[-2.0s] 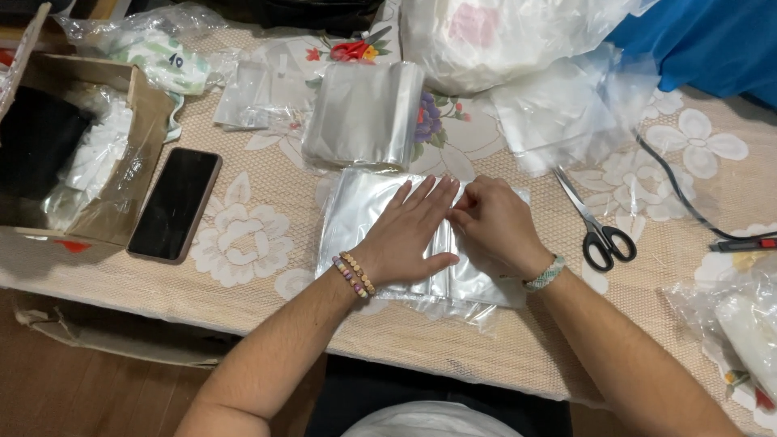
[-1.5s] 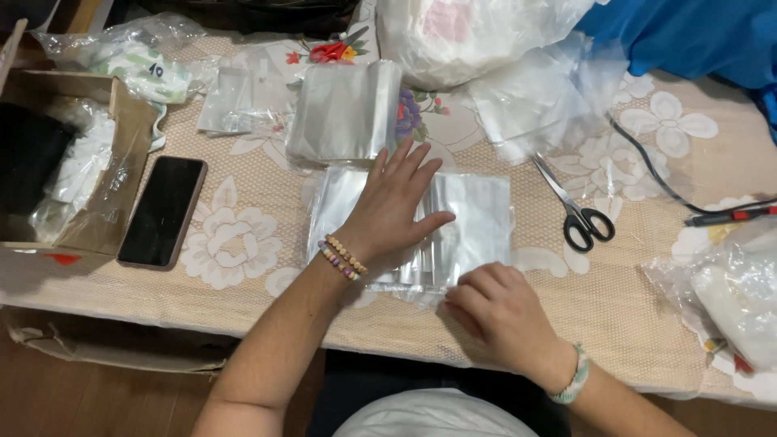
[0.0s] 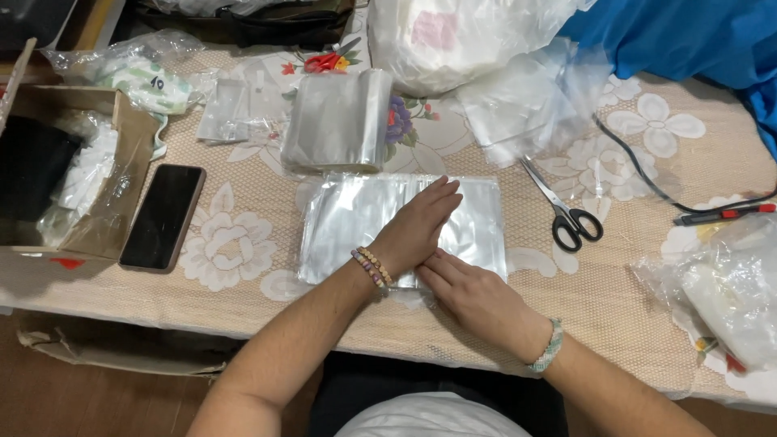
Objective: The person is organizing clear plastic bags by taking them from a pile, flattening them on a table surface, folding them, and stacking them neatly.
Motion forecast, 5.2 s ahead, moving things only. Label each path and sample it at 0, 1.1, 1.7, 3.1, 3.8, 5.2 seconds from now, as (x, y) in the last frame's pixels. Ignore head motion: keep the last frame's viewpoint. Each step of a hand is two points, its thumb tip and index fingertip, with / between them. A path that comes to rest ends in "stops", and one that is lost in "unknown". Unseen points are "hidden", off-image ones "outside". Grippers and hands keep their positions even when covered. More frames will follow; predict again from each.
bunch of clear plastic bags: (431, 233) (435, 227) (435, 227) (411, 240) (414, 245) (410, 254)
left hand: (450, 216)/(462, 201) (471, 278)/(459, 266) (440, 245)/(462, 224) (407, 234)/(399, 183) (399, 238)/(395, 189) (359, 224)/(361, 212)
right hand: (435, 291)/(420, 269) (485, 258)/(476, 251) (461, 288)/(451, 276) (424, 228)/(424, 178) (426, 232)/(435, 192) (441, 229)/(438, 204)

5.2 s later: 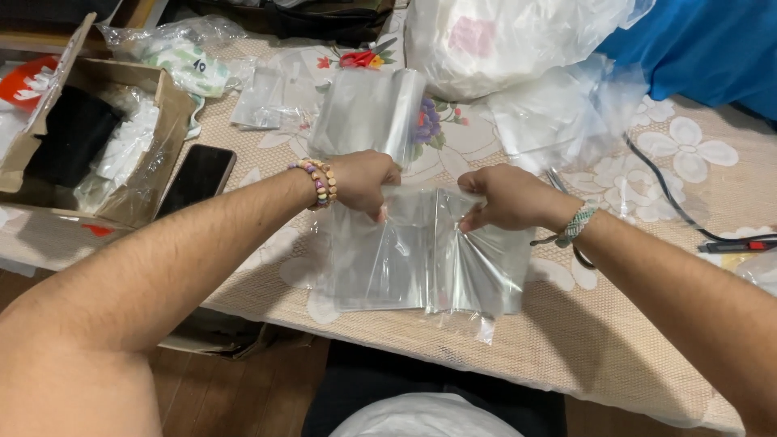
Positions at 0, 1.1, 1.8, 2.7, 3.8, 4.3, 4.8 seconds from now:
bunch of clear plastic bags: (431, 252) (475, 184) (477, 230) (479, 232) (482, 224) stops
left hand: (384, 217)/(387, 205) (503, 253)/(517, 228) (486, 288)/(519, 308) (476, 283)/(486, 254) (498, 264)/(495, 252) (474, 227)/(475, 218) (475, 236)/(502, 220)
right hand: (465, 231)/(463, 206) (448, 290)/(450, 260) (481, 401)/(452, 374) (532, 260)/(520, 254) (526, 256)/(525, 255) (530, 277)/(522, 249) (529, 277)/(511, 265)

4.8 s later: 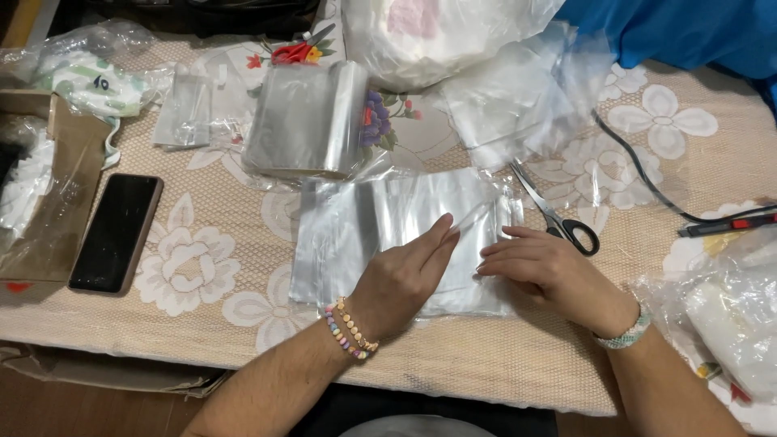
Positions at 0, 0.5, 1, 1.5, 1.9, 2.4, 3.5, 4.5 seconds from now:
left hand: (431, 248)/(458, 229) (457, 304)/(442, 270) (445, 290)/(454, 281) (445, 278)/(442, 273) (449, 279)/(435, 277) (438, 277)/(467, 258) (425, 263)/(453, 231) (433, 242)/(481, 231)
right hand: (497, 285)/(475, 275) (484, 276)/(482, 272) (480, 261)/(470, 256) (478, 268)/(485, 226) (477, 269)/(483, 235) (483, 266)/(484, 261) (486, 257)/(484, 254) (497, 284)/(485, 255)

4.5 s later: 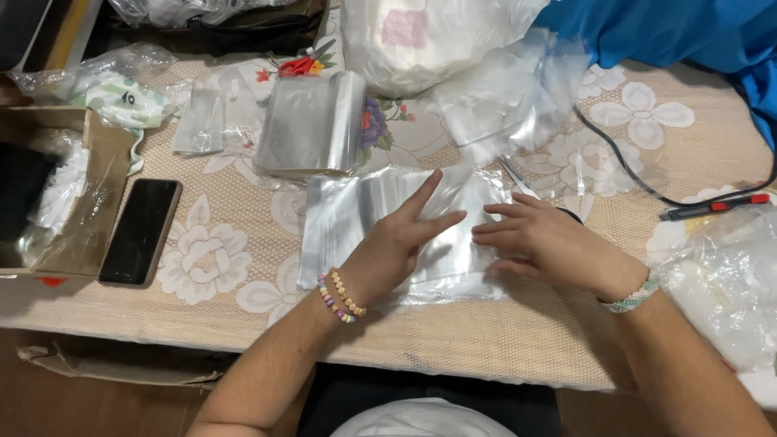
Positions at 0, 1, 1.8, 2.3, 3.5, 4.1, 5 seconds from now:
left hand: (423, 233)/(465, 220) (426, 236)/(431, 215) (418, 236)/(434, 219) (445, 253)/(437, 232) (453, 261)/(442, 236) (436, 243)/(433, 245) (435, 238)/(431, 248)
right hand: (484, 271)/(472, 245) (431, 204)/(426, 201) (491, 265)/(469, 253) (448, 235)/(440, 236) (461, 232)/(463, 227) (499, 271)/(486, 270) (471, 259)/(472, 246)

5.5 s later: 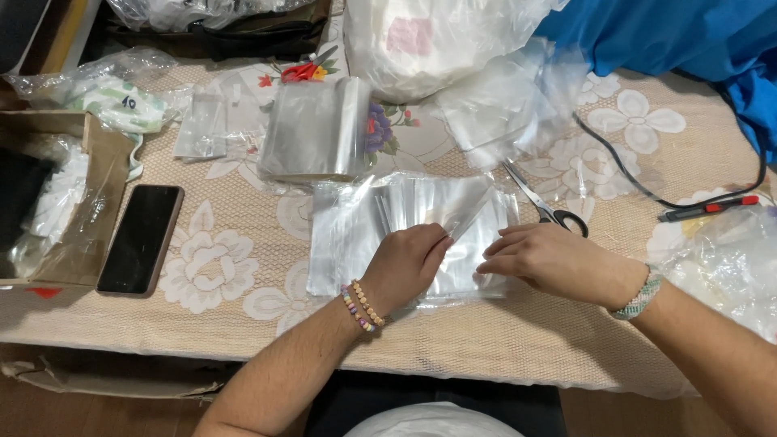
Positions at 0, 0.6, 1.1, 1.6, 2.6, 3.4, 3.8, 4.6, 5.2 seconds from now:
left hand: (447, 240)/(441, 254) (446, 240)/(438, 256) (454, 241)/(442, 249) (446, 238)/(442, 251) (447, 234)/(438, 255) (456, 241)/(439, 253) (448, 234)/(438, 255) (438, 241)/(440, 181) (474, 277)/(456, 252)
right hand: (502, 273)/(488, 272) (473, 257)/(473, 251) (454, 235)/(451, 232) (504, 275)/(486, 274) (455, 236)/(456, 228) (467, 228)/(459, 225) (471, 225)/(458, 218) (497, 283)/(486, 267) (481, 247)/(470, 246)

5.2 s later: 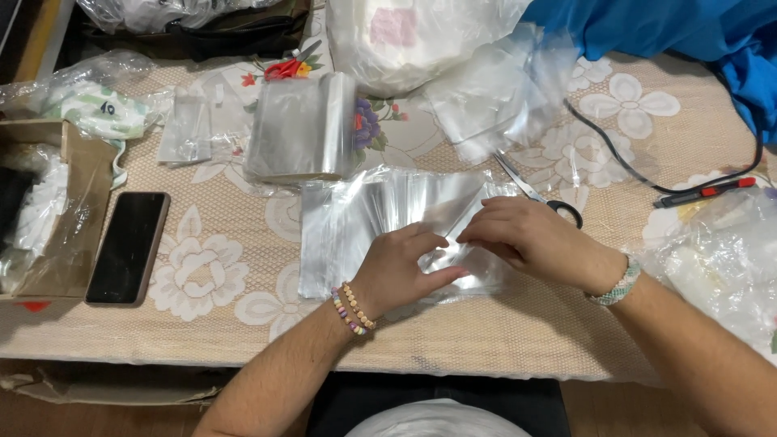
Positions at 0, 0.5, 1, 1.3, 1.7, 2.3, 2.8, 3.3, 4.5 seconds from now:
left hand: (466, 273)/(448, 248) (442, 252)/(436, 249) (454, 255)/(438, 239) (430, 240)/(430, 189) (440, 250)/(451, 234) (451, 255)/(442, 253) (444, 250)/(448, 246) (442, 257)/(439, 250) (449, 247)/(439, 236)
right hand: (473, 242)/(461, 241) (472, 244)/(466, 208) (471, 241)/(477, 238) (467, 221)/(466, 208) (490, 271)/(476, 264) (477, 241)/(477, 233) (470, 235)/(473, 223) (477, 262)/(471, 240) (448, 223)/(447, 217)

